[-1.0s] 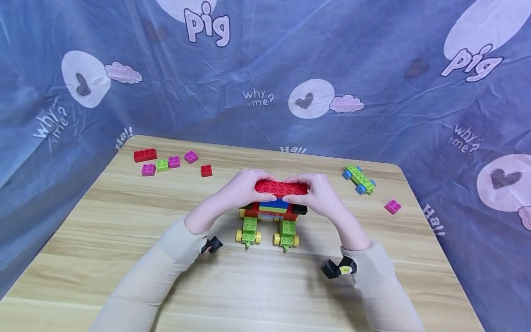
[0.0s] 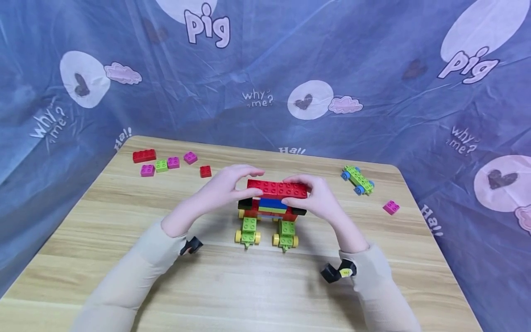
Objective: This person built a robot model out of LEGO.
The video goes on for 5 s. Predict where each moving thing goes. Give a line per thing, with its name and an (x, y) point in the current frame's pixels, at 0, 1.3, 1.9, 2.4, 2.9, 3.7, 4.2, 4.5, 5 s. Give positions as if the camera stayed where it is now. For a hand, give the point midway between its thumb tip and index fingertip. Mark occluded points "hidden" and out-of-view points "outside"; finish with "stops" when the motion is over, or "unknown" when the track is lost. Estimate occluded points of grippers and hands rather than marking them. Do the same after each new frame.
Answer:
red rectangular brick: (144, 156) (144, 156) (144, 156) (146, 154) (149, 154) (150, 144) (168, 130) (199, 127) (250, 144)
left hand: (267, 183) (146, 142) (143, 146) (143, 153) (144, 154) (150, 145) (170, 130) (201, 128) (253, 142)
right hand: (288, 191) (288, 191) (289, 192) (288, 192) (289, 192) (289, 192) (288, 192) (290, 188) (292, 168)

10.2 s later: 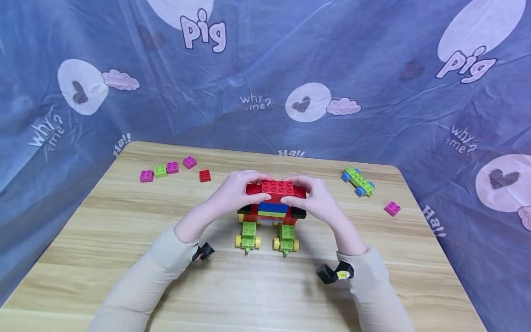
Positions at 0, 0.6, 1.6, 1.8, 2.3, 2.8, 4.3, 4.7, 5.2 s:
pink square brick: (147, 176) (147, 176) (147, 176) (147, 176) (147, 176) (147, 176) (148, 174) (145, 174) (142, 162)
left hand: (276, 188) (268, 184) (168, 154) (157, 155) (145, 159) (145, 168) (151, 175) (148, 176) (146, 163)

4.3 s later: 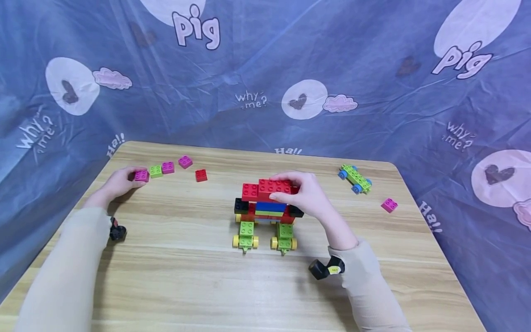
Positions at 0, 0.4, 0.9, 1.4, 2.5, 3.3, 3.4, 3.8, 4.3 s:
pink square brick: (141, 175) (139, 176) (135, 164) (161, 150) (228, 172) (236, 185) (237, 185) (240, 186) (241, 185)
left hand: (146, 176) (142, 177) (140, 164) (167, 151) (237, 174) (246, 188) stops

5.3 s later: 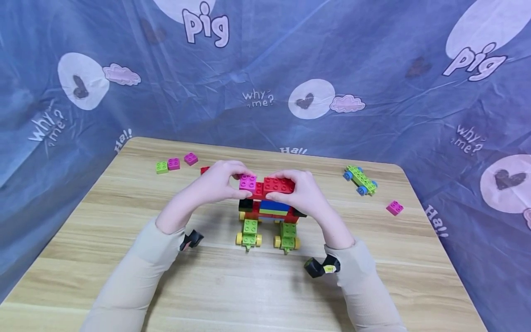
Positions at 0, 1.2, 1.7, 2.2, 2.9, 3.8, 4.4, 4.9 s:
left hand: (258, 186) (256, 182) (238, 171) (200, 149) (179, 144) (178, 153) (180, 161) (180, 163)

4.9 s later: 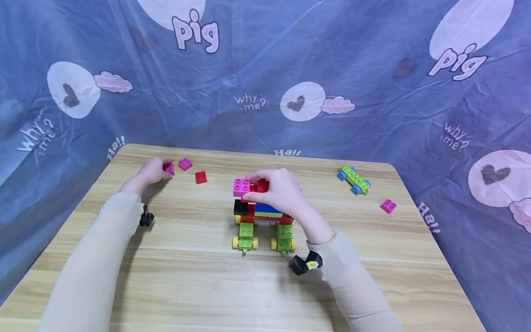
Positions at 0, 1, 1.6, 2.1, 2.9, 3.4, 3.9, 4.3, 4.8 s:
pink square brick: (168, 169) (172, 155) (198, 148) (219, 160) (228, 175) (229, 178) stops
left hand: (174, 168) (179, 153) (204, 147) (228, 161) (237, 178) (239, 180) stops

